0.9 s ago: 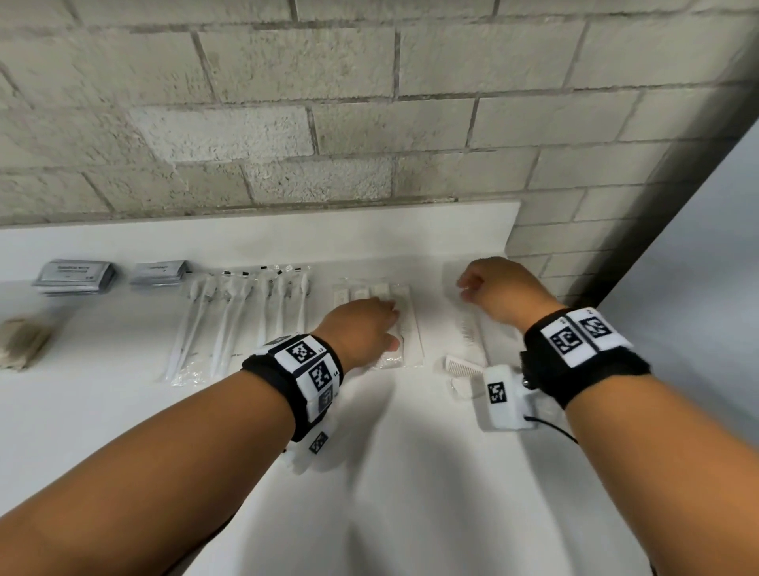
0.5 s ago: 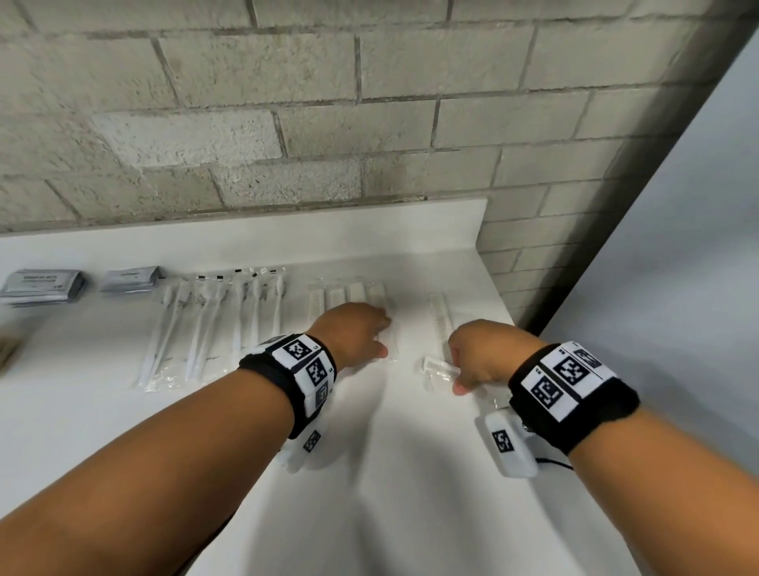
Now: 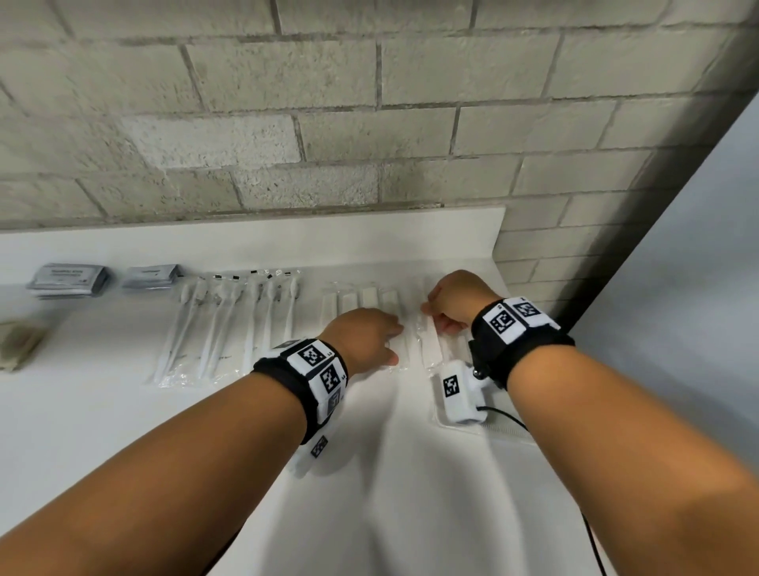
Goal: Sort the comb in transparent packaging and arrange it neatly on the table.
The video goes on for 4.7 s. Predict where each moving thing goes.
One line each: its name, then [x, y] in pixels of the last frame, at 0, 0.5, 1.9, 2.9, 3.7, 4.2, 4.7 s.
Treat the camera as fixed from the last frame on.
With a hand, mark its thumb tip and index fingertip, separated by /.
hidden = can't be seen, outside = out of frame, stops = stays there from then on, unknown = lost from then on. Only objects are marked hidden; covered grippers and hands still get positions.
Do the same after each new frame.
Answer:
white comb in clear wrapper: [428, 333] [418, 338] [418, 306] [418, 306] [418, 306] hidden hidden
white comb in clear wrapper: [474, 425] [474, 425] [471, 418] [494, 325] [480, 325] hidden hidden
left hand: [398, 352]/[403, 318] [400, 353]/[404, 320] [416, 345]/[413, 331] [439, 337]/[448, 315] [457, 349]/[452, 314] [421, 345]/[419, 319] [392, 346]/[393, 316]
right hand: [421, 311]/[433, 317] [417, 335]/[416, 300] [456, 416]/[438, 393] [485, 337]/[473, 314] [470, 352]/[460, 318] [442, 350]/[432, 322] [424, 345]/[412, 329]

